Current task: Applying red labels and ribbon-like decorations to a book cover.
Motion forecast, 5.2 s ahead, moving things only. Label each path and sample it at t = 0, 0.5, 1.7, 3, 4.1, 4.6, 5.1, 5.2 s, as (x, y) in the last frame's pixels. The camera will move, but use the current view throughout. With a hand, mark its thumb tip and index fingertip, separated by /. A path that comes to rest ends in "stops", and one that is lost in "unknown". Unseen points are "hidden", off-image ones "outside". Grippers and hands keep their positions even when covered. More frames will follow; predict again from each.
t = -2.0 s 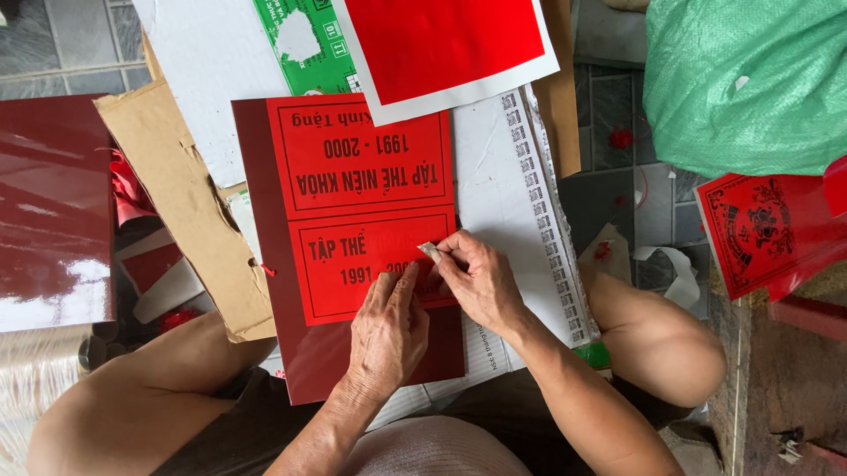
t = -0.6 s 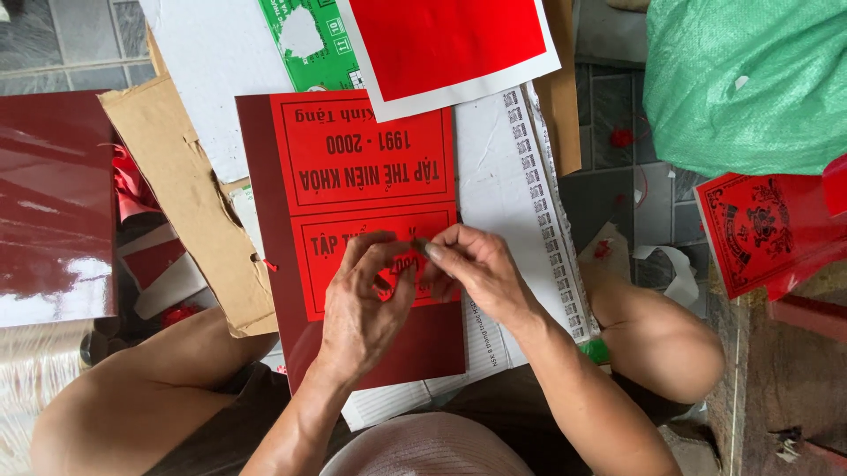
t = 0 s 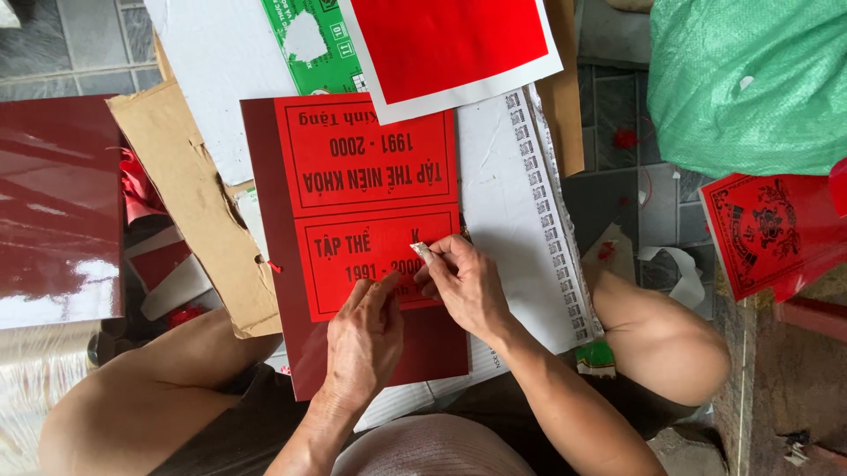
small tape-wrapped blade: (422, 251) (423, 250) (426, 294) (409, 233) (400, 241) (415, 255) (408, 250) (410, 250)
left hand: (391, 302)/(392, 274) (406, 288)/(405, 245) (393, 313)/(390, 301) (384, 289)/(382, 255) (381, 284)/(377, 239) (362, 302)/(376, 276) (380, 291)/(381, 259) (384, 291)/(384, 250)
right hand: (427, 254)/(424, 257) (425, 252)/(426, 256) (435, 307)/(430, 315) (410, 234)/(414, 238) (406, 240)/(404, 247) (419, 259)/(417, 264) (412, 253)/(413, 258) (413, 255)/(415, 259)

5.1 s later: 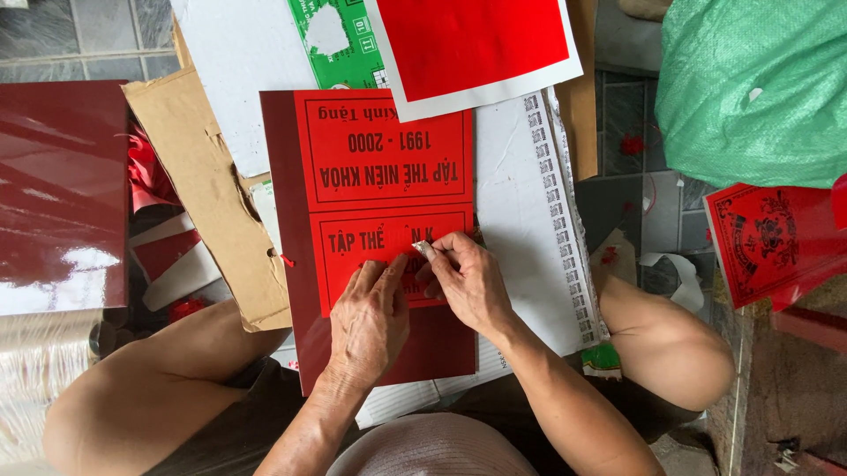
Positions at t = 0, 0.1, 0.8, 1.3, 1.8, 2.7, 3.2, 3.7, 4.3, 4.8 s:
small tape-wrapped blade: (423, 249) (425, 248) (422, 272) (417, 248) (412, 280) (416, 248) (420, 261) (414, 253) stops
left hand: (395, 289)/(397, 256) (398, 289)/(400, 248) (403, 279)/(397, 277) (382, 291)/(388, 266) (388, 272)/(391, 263) (386, 290)/(393, 250) (392, 281)/(394, 258) (375, 291)/(382, 267) (387, 292)/(392, 247) (384, 289)/(393, 249)
right hand: (428, 252)/(428, 256) (428, 253)/(430, 257) (433, 267)/(427, 277) (423, 254)/(424, 258) (423, 281)/(416, 286) (421, 253)/(421, 258) (428, 258)/(419, 265) (416, 255)/(415, 261) (415, 253)/(420, 260) (414, 258)/(407, 262)

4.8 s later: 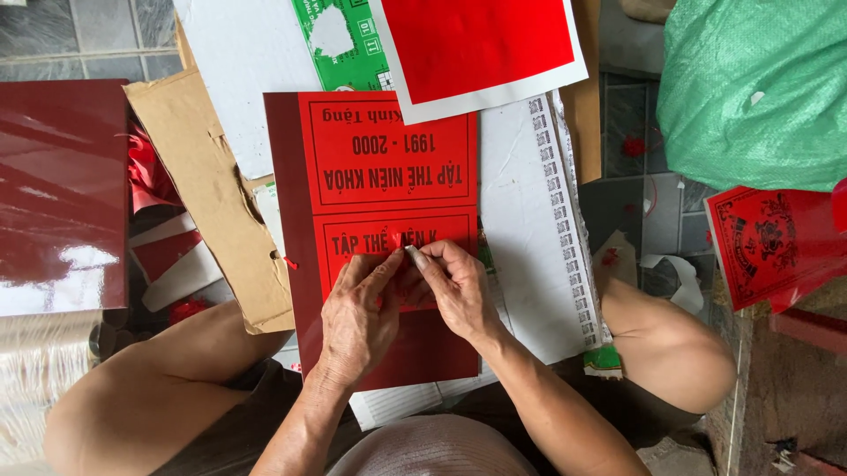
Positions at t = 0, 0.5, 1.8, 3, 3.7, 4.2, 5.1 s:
small tape-wrapped blade: (413, 253) (411, 271) (406, 279) (454, 251) (459, 250) (459, 250) (475, 255)
left hand: (388, 290)/(397, 249) (389, 307)/(394, 271) (347, 327)/(352, 298) (433, 302)/(437, 264) (437, 288)/(442, 244) (432, 281)/(443, 241) (417, 287)/(427, 252)
right hand: (418, 259)/(412, 263) (419, 277)/(412, 280) (410, 279)/(418, 277) (461, 262)/(457, 260) (463, 261)/(460, 262) (464, 257)/(455, 257) (480, 265)/(473, 267)

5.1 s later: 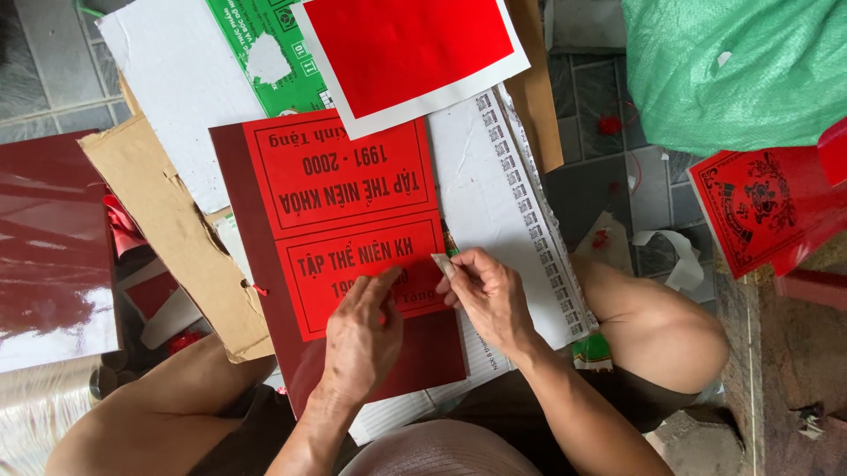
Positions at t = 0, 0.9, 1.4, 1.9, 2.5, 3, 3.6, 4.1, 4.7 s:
small tape-wrapped blade: (442, 263) (430, 239) (429, 238) (425, 295) (435, 248) (430, 244) (429, 240) (429, 248) (434, 264)
left hand: (386, 301)/(392, 266) (403, 297)/(402, 253) (411, 283)/(410, 232) (404, 301)/(399, 299) (404, 296)/(410, 264) (412, 297)/(413, 255) (414, 288)/(409, 242) (411, 294)/(409, 246) (414, 295)/(416, 262)
right hand: (448, 272)/(442, 276) (437, 243)/(433, 246) (435, 242)/(435, 247) (434, 296)/(430, 301) (440, 252)/(439, 256) (438, 247)/(438, 250) (437, 245)/(439, 245) (433, 249)/(432, 248) (440, 266)/(438, 265)

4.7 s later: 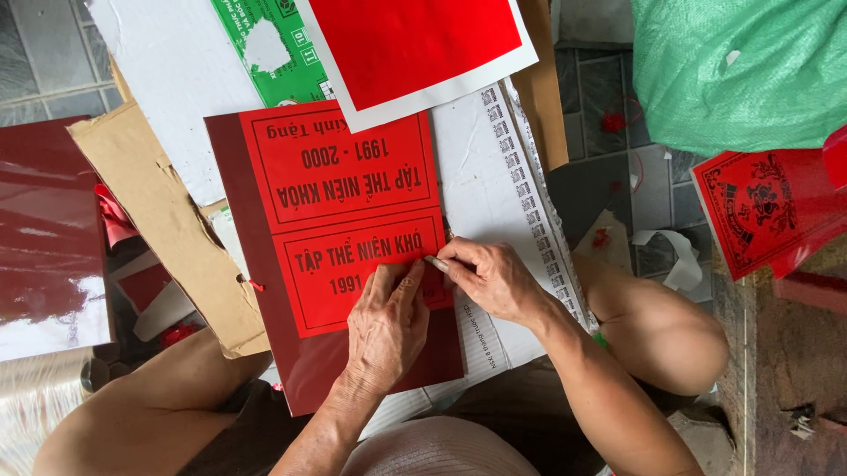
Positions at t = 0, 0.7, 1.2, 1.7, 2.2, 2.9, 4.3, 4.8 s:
small tape-wrapped blade: (437, 263) (456, 237) (441, 235) (440, 237) (440, 240) (446, 230) (445, 249) (435, 243)
left hand: (416, 295)/(418, 261) (413, 295)/(420, 245) (424, 315)/(426, 272) (425, 287)/(421, 236) (422, 290)/(423, 241) (423, 290)/(423, 240) (421, 292)/(424, 245) (414, 276)/(409, 237)
right hand: (443, 265)/(440, 264) (463, 246)/(459, 244) (446, 241)/(447, 244) (448, 240)/(448, 238) (446, 243)/(442, 248) (455, 235)/(448, 234) (450, 254)/(449, 255) (440, 248)/(435, 252)

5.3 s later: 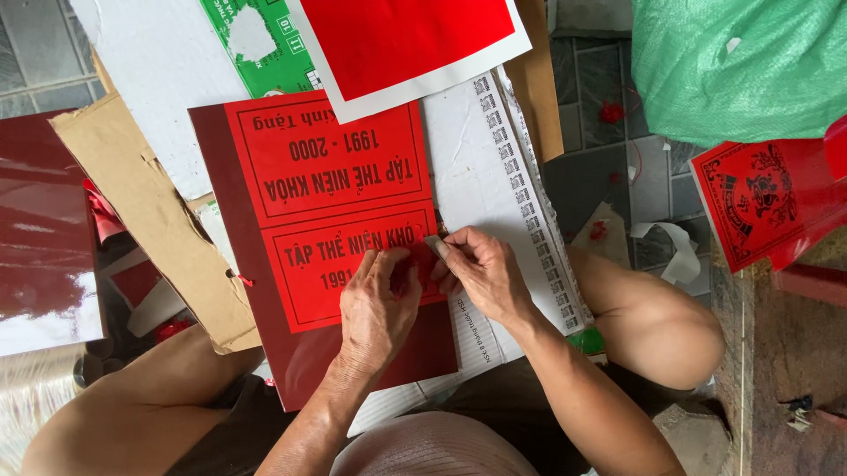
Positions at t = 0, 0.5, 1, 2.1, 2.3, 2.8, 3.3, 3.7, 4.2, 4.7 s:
maroon glossy board with red lettered labels: (333, 243) (333, 243) (333, 243) (333, 243) (333, 243) (333, 243) (333, 243) (333, 243) (340, 245) (354, 232)
small tape-wrapped blade: (435, 245) (438, 243) (436, 239) (434, 239) (435, 239) (435, 238) (429, 234) (427, 264) (423, 266) (494, 233)
bunch of red vinyl scraps: (404, 274) hidden hidden hidden hidden hidden hidden (366, 395) (346, 393) (252, 398)
left hand: (410, 271)/(402, 256) (419, 252)/(408, 237) (419, 248)/(409, 241) (413, 248)/(406, 241) (412, 247)/(405, 240) (407, 242)/(402, 237) (398, 247)/(399, 239) (364, 402)/(368, 384) (346, 397)/(335, 402) (242, 407)/(234, 376)
right hand: (441, 245)/(438, 251) (444, 246)/(439, 248) (440, 244)/(436, 246) (439, 242)/(437, 243) (438, 241)/(436, 245) (441, 240)/(436, 245) (438, 238)/(433, 244) (441, 258)/(446, 256) (431, 270)/(439, 267) (500, 237)/(507, 235)

